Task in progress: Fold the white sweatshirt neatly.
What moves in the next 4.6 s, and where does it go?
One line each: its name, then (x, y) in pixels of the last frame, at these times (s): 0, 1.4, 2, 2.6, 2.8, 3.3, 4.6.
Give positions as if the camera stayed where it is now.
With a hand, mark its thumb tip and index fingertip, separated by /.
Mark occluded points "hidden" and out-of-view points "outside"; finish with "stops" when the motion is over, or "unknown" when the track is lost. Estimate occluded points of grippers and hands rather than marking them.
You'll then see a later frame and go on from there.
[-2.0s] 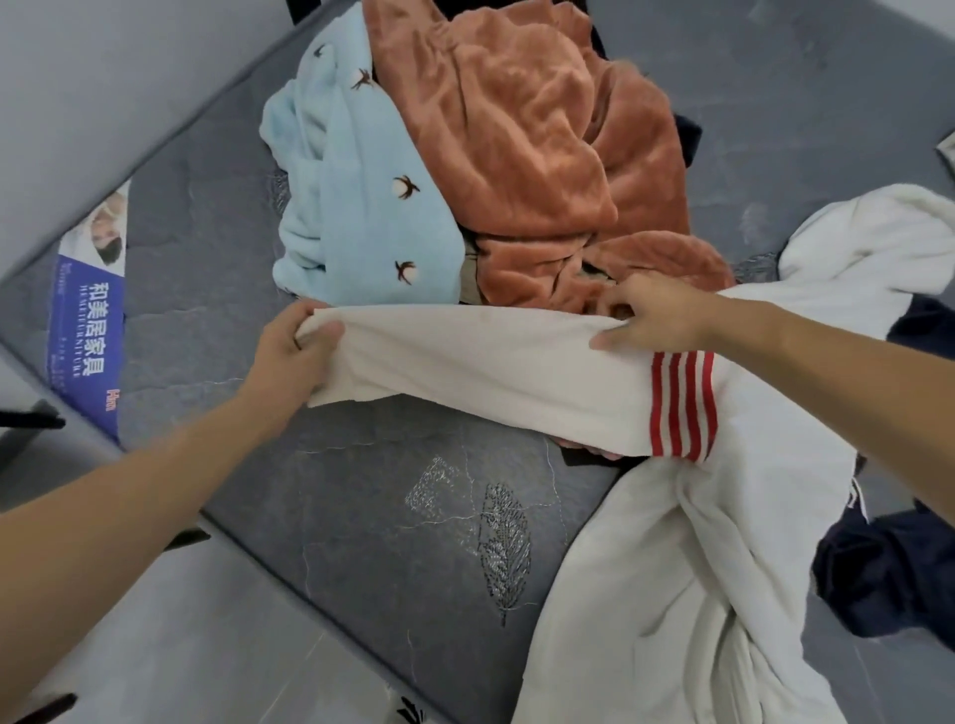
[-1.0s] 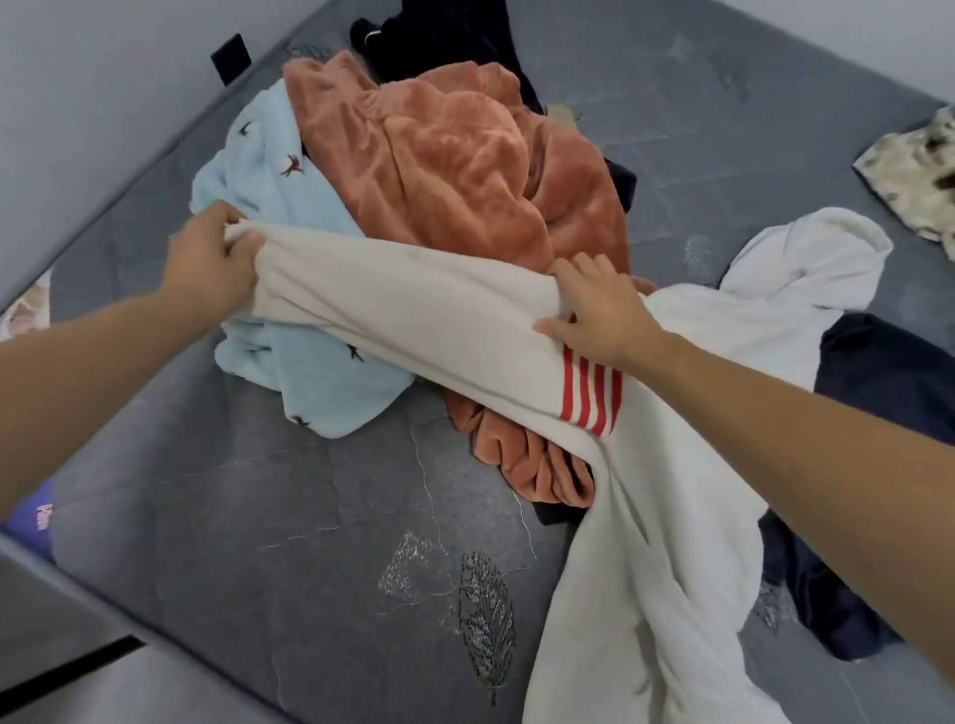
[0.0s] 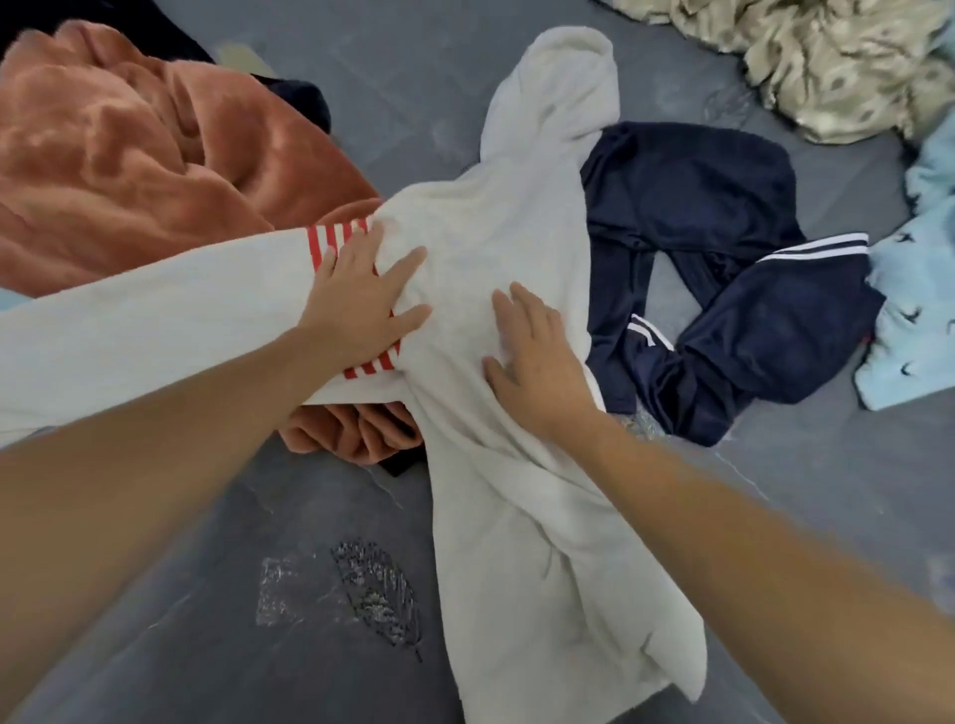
white hooded sweatshirt with red stripes: (485, 388) (534, 454) (547, 509) (538, 489) (541, 487) (544, 462) (418, 347)
left hand: (426, 302)/(417, 250) (490, 659)/(457, 664) outside outside (501, 713)/(462, 712) (275, 447)/(181, 431) outside
right hand: (493, 360)/(502, 309) (638, 674)/(674, 626) outside/(668, 709) (671, 647)/(665, 642) (671, 635)/(676, 608) (494, 465)/(510, 386) (195, 358)/(160, 304)

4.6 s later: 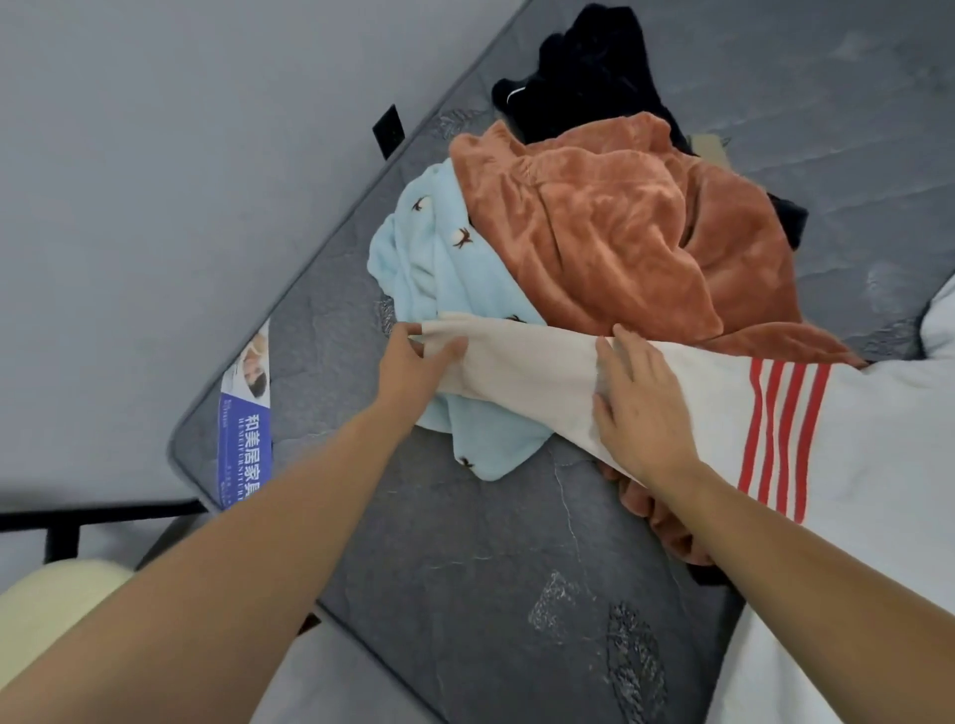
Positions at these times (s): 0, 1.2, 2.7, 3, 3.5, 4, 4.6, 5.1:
white hooded sweatshirt with red stripes: (880, 522) (908, 584) outside (946, 627) (878, 585) (901, 621) (906, 681) outside
left hand: (463, 339)/(435, 333) (600, 384)/(572, 336) outside outside (898, 522)/(912, 460) (802, 673)/(777, 576) outside outside
right hand: (610, 394)/(610, 343) (639, 398)/(635, 387) outside outside (934, 529)/outside outside outside outside

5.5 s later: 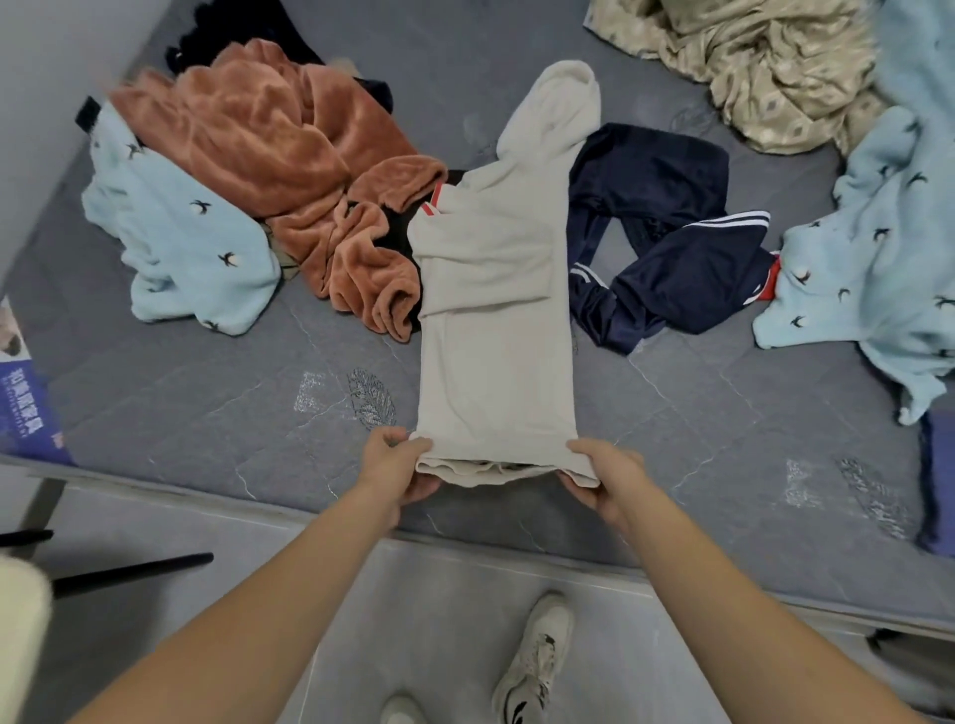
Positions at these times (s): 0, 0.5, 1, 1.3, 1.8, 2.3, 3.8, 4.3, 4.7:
white hooded sweatshirt with red stripes: (500, 299) (493, 279) (492, 281) (513, 309) (540, 422) (547, 361) (539, 338) (543, 330) (542, 323)
left hand: (431, 443)/(412, 440) (444, 362)/(420, 375) (446, 375)/(445, 372) (464, 410)/(468, 414) (493, 542)/(476, 540) (478, 405)/(478, 403) (547, 220)/(515, 225) (523, 206)/(514, 211) (566, 153)/(545, 192)
right hand: (563, 452)/(570, 454) (544, 352)/(563, 362) (527, 368)/(553, 358) (572, 389)/(592, 383) (609, 531)/(633, 518) (637, 404)/(637, 406) (568, 197)/(596, 206) (598, 213)/(599, 221) (559, 227)/(539, 211)

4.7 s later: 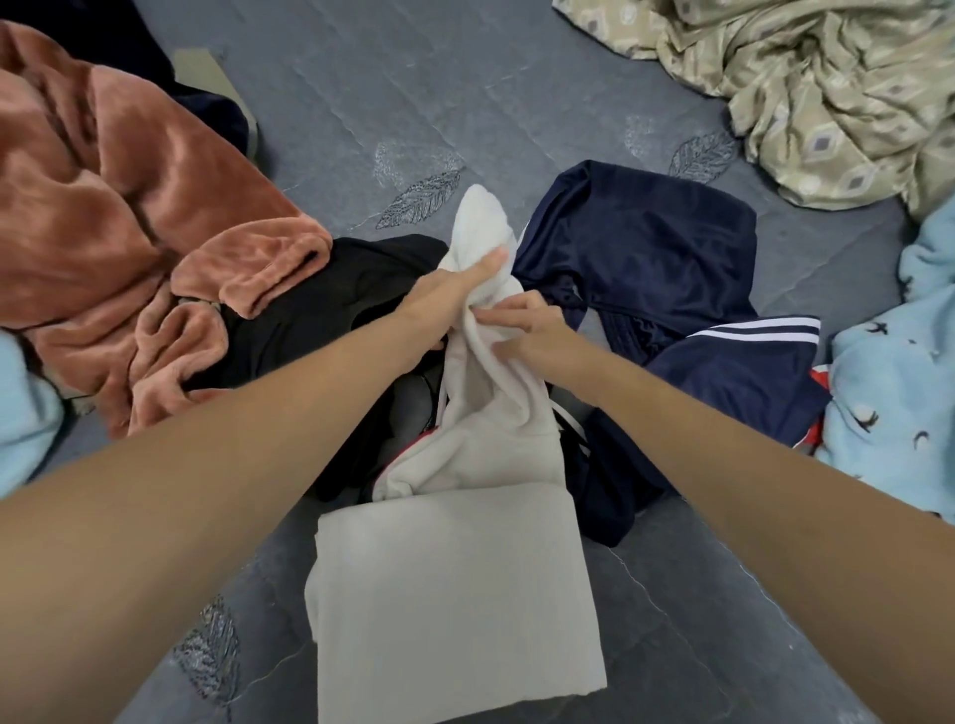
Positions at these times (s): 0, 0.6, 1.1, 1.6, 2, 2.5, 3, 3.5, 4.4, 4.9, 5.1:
white hooded sweatshirt with red stripes: (470, 515) (471, 512) (468, 513) (469, 522) (468, 529) (469, 560) (465, 557) (469, 583) (459, 676) (472, 665) (474, 654)
left hand: (507, 245)/(482, 286) (454, 244)/(451, 252) (506, 282)/(459, 270) (487, 302)/(474, 281) (489, 340)/(479, 318) (474, 460)/(497, 429) (494, 556)/(466, 522) (502, 624)/(504, 560) outside/(483, 709) outside outside
right hand: (503, 346)/(470, 321) (520, 335)/(525, 331) (508, 366)/(516, 342) (528, 396)/(559, 372) (584, 318)/(553, 357) (501, 410)/(508, 405) (498, 416)/(529, 402) (495, 432)/(511, 408) (509, 571)/(484, 502) (505, 621)/(489, 524) (520, 618)/(496, 557)

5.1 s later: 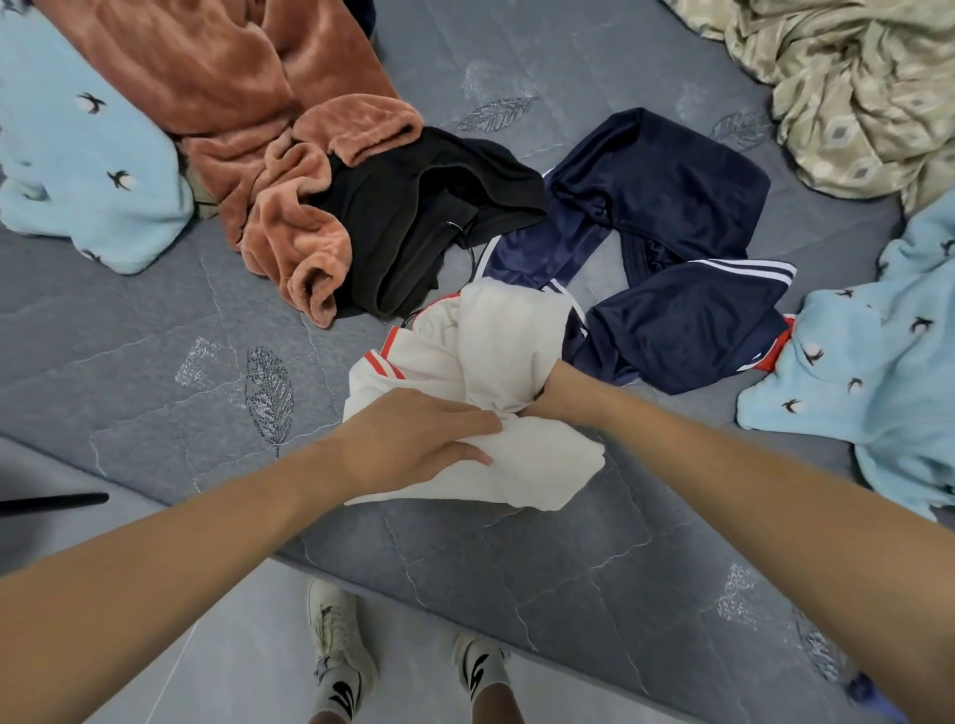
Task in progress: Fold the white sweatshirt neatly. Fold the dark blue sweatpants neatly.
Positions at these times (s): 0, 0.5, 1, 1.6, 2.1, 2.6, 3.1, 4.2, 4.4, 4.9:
white hooded sweatshirt with red stripes: (477, 406) (472, 404) (460, 405) (471, 377) (470, 390) (468, 377) (535, 384) (852, 632) (848, 624) (931, 658)
left hand: (489, 445)/(500, 422) (495, 363)/(488, 354) (437, 385)/(422, 359) (428, 309)/(423, 259) (473, 368)/(455, 315) (424, 353)/(397, 365) (566, 367)/(551, 344) outside outside outside/(944, 484)
right hand: (510, 416)/(500, 380) (574, 320)/(556, 352) (552, 366)/(545, 357) (546, 320)/(550, 285) (498, 348)/(517, 299) (513, 358)/(535, 384) (673, 423)/(679, 408) outside outside outside

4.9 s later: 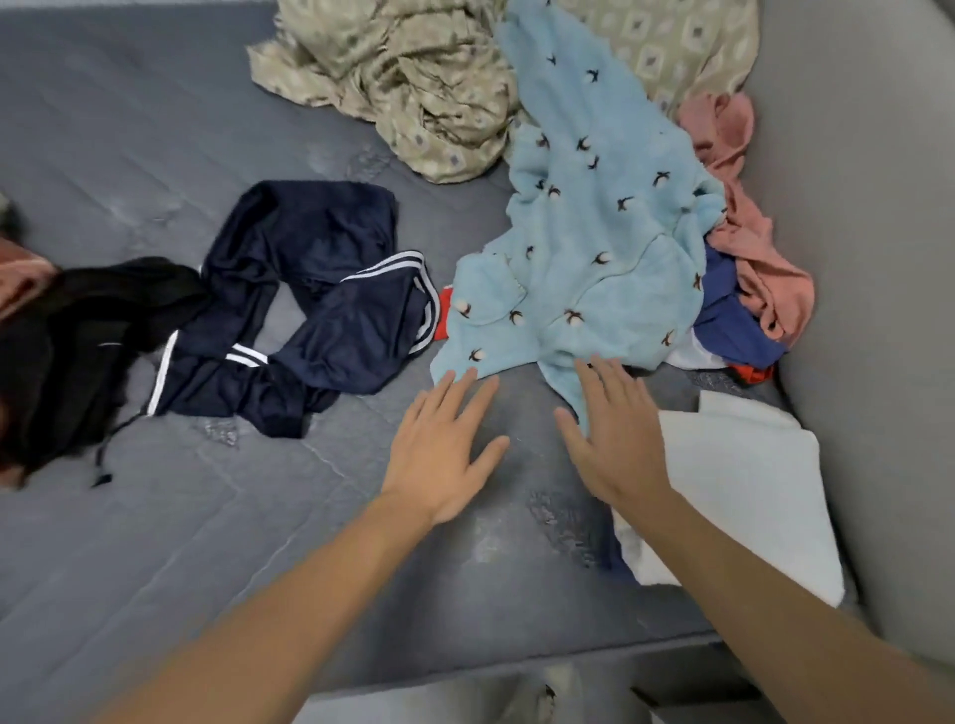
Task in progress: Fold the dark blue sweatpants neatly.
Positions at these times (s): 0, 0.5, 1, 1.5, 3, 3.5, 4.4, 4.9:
dark blue sweatpants with white stripes: (313, 299) (313, 299) (318, 287) (291, 303) (319, 373) (220, 472) (248, 483) (246, 462)
left hand: (503, 432)/(490, 374) (69, 442)/(81, 389) (225, 409)/(208, 359) (175, 487)/(182, 480) (298, 298)/(285, 293) (163, 408)/(157, 379) (198, 409)/(202, 361) (190, 365)/(152, 372)
right hand: (564, 407)/(581, 363) (187, 411)/(207, 353) (236, 416)/(242, 352) (277, 477)/(269, 460) (326, 327)/(339, 306) (211, 413)/(231, 392) (252, 438)/(285, 422) (285, 394)/(308, 383)

